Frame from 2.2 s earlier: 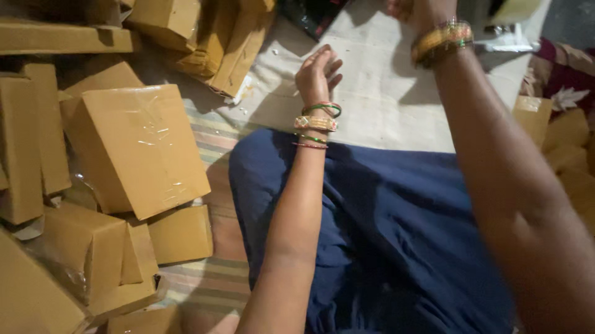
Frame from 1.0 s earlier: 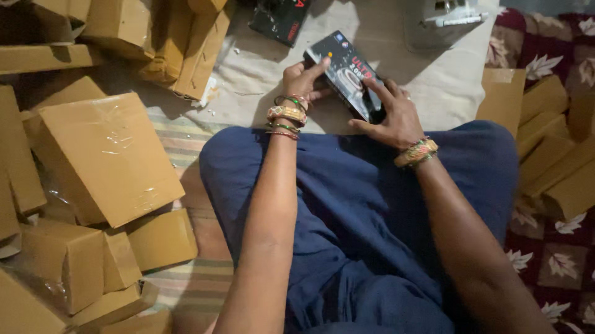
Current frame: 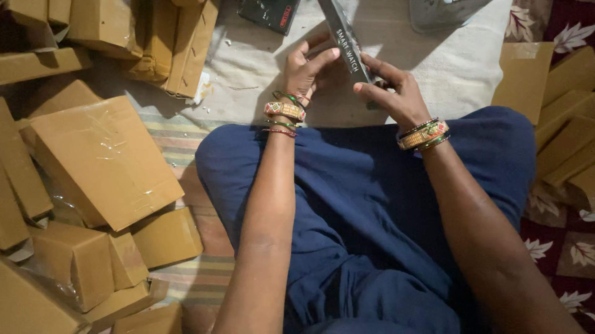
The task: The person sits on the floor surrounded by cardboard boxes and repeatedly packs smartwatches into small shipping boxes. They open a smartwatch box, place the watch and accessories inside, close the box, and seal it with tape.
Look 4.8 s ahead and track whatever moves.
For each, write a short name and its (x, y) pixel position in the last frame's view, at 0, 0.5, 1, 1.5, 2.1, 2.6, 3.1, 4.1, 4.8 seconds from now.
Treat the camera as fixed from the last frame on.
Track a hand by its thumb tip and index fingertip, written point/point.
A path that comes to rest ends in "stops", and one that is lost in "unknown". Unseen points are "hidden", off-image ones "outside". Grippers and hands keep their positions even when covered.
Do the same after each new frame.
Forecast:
black smartwatch box: (346, 42) (363, 43) (384, 43) (368, 50) (365, 52) (381, 49) (347, 52) (337, 58) (343, 53)
white tray with smartwatch and accessories: hidden (337, 66) (285, 33) (218, 25) (219, 25) (247, 35) (314, 61) hidden hidden
left hand: (335, 52)/(329, 33) (319, 50)/(321, 47) (260, 32)/(253, 21) (208, 39)/(209, 46) (207, 41)/(206, 43) (220, 42)/(215, 35) (297, 40)/(304, 37) (306, 27)/(298, 20) (302, 31)/(278, 27)
right hand: (359, 89)/(363, 57) (376, 78)/(374, 52) (381, 82)/(400, 35) (370, 108)/(393, 44) (368, 111)/(392, 45) (375, 89)/(405, 32) (354, 102)/(374, 43) (349, 123)/(352, 64) (376, 71)/(379, 59)

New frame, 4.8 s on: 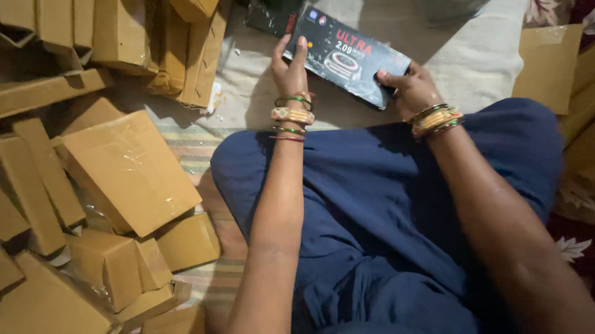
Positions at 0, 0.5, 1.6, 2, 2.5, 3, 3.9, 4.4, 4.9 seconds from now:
black smartwatch box: (346, 56) (356, 64) (451, 91) (379, 70) (340, 68) (330, 51) (350, 55) (361, 66) (357, 71)
small brown cardboard shipping box: hidden hidden (336, 97) (327, 59) (319, 52) (327, 63) (348, 63) (353, 57) (354, 56)
left hand: (304, 38)/(283, 37) outside (332, 115)/(311, 97) (352, 96)/(295, 45) (318, 79)/(297, 42) (333, 82)/(302, 35) (336, 95)/(322, 39) (340, 94)/(336, 61) (337, 94)/(331, 57)
right hand: (379, 71)/(382, 59) (379, 83)/(390, 68) (502, 89)/(543, 59) (412, 56)/(440, 22) (363, 27)/outside (361, 67)/(360, 45) (421, 38)/outside (428, 37)/(409, 18) (415, 49)/(410, 38)

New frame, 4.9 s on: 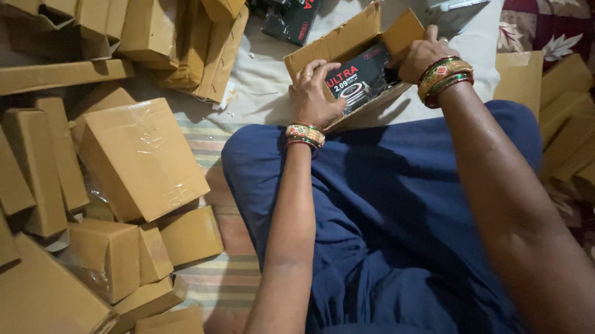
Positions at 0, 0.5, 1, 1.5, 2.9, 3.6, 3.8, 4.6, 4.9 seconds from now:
small brown cardboard shipping box: (353, 70) (346, 78) (354, 81) (356, 83) (353, 75) (356, 73) (349, 71) (356, 77) (351, 74)
strip of clear tape: hidden hidden hidden hidden hidden (481, 16) (480, 23) (367, 65) (344, 80)
left hand: (340, 99)/(336, 66) (322, 82)/(318, 59) (317, 63)/(306, 62) (337, 92)/(327, 88) (344, 94)/(346, 71) (345, 93)/(344, 73) (371, 107)/(341, 78) (361, 120)/(358, 107) (354, 117)/(355, 118)
right hand: (404, 68)/(398, 60) (374, 83)/(383, 44) (391, 97)/(404, 47) (383, 82)/(420, 60) (467, 1)/outside (494, 10)/(495, 13) (462, 24)/(466, 26) (376, 68)/(374, 64) (352, 82)/(354, 73)

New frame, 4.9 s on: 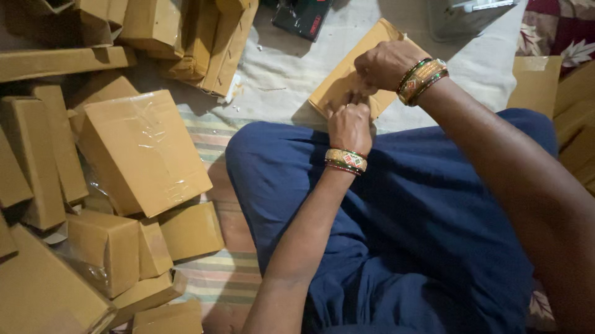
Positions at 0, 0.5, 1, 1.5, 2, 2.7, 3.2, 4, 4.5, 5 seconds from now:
small brown cardboard shipping box: (363, 74) (362, 77) (366, 81) (366, 84) (368, 80) (365, 81) (348, 87) (351, 97) (351, 99) (343, 92)
left hand: (362, 118)/(363, 119) (370, 115)/(352, 72) (320, 92)/(302, 78) (316, 90)/(318, 100) (342, 104)/(311, 106) (326, 86)/(302, 73) (335, 78)/(298, 57) (384, 87)/(381, 83) (409, 135)/(406, 94) (398, 120)/(385, 87)
right hand: (363, 82)/(365, 73) (382, 72)/(391, 41) (358, 80)/(380, 42) (338, 96)/(374, 53) (353, 76)/(387, 34) (416, 60)/(423, 65) (417, 91)/(412, 82) unknown

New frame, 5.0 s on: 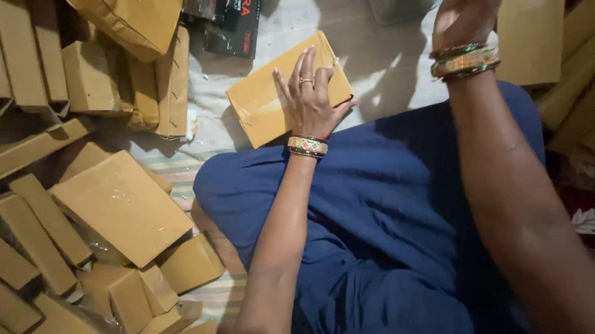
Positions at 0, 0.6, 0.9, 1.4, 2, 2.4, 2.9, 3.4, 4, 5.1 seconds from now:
strip of clear tape: hidden outside (462, 3) (364, 35) (346, 47) (343, 48) (321, 69) (317, 70) hidden hidden
left hand: (358, 103)/(331, 73) (347, 89)/(320, 59) (331, 71)/(308, 48) (316, 60)/(307, 55) (318, 60)/(311, 61) (326, 70)/(316, 64) (327, 80)/(316, 81) (311, 66)/(299, 73) (279, 73)/(275, 62) (251, 90)/(236, 79)
right hand: outside outside (449, 11)/(454, 10) (367, 41)/(373, 25) (351, 41)/(352, 31) (352, 41)/(353, 34) (326, 61)/(330, 55) (326, 66)/(357, 33) (302, 111)/(303, 68) (356, 89)/(354, 66)

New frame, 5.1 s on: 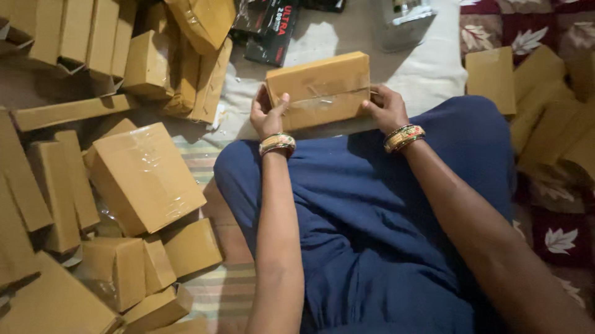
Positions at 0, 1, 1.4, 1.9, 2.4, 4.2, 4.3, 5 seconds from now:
small brown cardboard shipping box: (319, 91) (337, 107) (342, 106) (340, 89) (340, 87) hidden hidden hidden
black smartwatch box: (272, 33) (272, 33) (272, 33) (272, 33) (272, 33) (272, 33) (272, 33) (281, 51)
left hand: (280, 91)/(268, 83) (318, 103)/(302, 102) (305, 97)/(298, 97) (302, 95)/(297, 96) (302, 92)/(297, 90) (258, 69)/(261, 62) (247, 68)/(249, 62) (256, 63)/(260, 66)
right hand: (366, 99)/(365, 82) (328, 132)/(343, 97) (366, 116)/(392, 86) (377, 91)/(391, 62) (377, 86)/(388, 60) unknown

